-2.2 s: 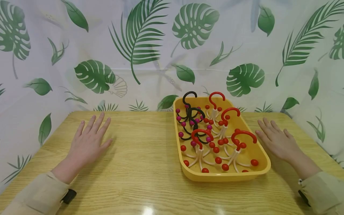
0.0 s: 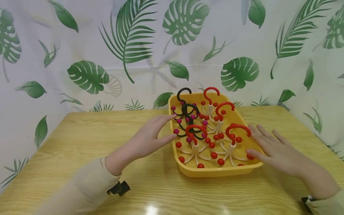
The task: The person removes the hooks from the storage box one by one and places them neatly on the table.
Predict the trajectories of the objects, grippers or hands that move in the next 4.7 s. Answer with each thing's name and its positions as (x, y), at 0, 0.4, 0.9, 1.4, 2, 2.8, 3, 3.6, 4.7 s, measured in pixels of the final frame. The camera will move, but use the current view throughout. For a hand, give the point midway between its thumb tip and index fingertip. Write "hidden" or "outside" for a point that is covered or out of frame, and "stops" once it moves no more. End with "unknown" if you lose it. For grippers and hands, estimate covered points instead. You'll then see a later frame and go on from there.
white multi-prong hanger with red hook: (195, 148) (195, 148) (195, 148) (197, 146) (188, 130) (155, 105) (155, 104) (154, 102) (153, 108)
left hand: (181, 124) (197, 130) (205, 131) (210, 126) (198, 107) (164, 84) (165, 85) (162, 84) (163, 91)

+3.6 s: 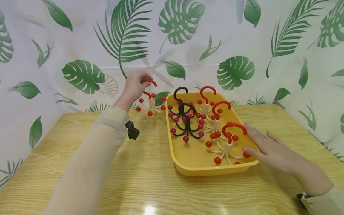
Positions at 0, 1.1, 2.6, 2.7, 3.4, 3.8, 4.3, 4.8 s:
left hand: (159, 84) (159, 91) (229, 119) (230, 120) (231, 128) (231, 129) (231, 128) (229, 123)

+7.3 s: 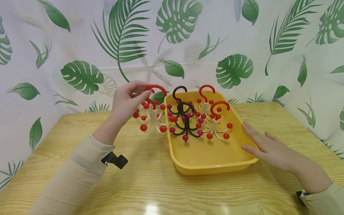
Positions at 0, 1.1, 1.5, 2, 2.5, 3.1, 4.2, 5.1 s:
white multi-prong hanger with red hook: (154, 113) (126, 107) (125, 108) (123, 110) stops
left hand: (158, 91) (131, 90) (130, 91) (128, 94) (126, 95) (134, 92) (188, 112) (189, 113)

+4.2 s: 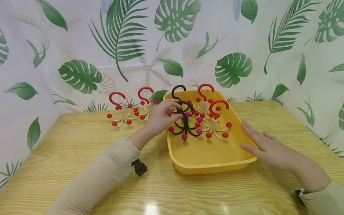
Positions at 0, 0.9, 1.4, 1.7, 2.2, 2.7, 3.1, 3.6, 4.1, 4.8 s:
black multi-prong hanger with pink tips: (186, 120) (186, 120) (188, 120) (185, 115) (179, 109) (161, 111) (147, 112) (130, 116) (119, 119) (121, 123)
left hand: (187, 111) (187, 112) (190, 111) (187, 106) (178, 100) (165, 97) (152, 99) (136, 103) (125, 105) (126, 110)

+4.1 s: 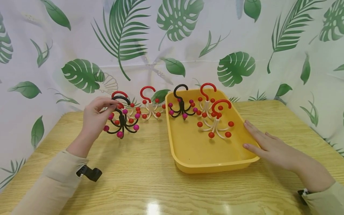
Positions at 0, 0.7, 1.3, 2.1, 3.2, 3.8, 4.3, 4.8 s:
black multi-prong hanger with pink tips: (121, 118) (123, 122) (123, 124) stops
left hand: (127, 104) (128, 109) (129, 111) (126, 112) (139, 99) (178, 98) (200, 104) (214, 112)

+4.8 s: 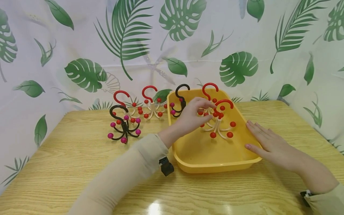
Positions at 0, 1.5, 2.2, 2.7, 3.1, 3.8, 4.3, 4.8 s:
white multi-prong hanger with red hook: (218, 121) (217, 127) (209, 123) (195, 113) (171, 109) (148, 112) (146, 115) (149, 120)
left hand: (216, 112) (218, 117) (214, 111) (199, 101) (175, 97) (155, 96) (153, 96) (155, 101)

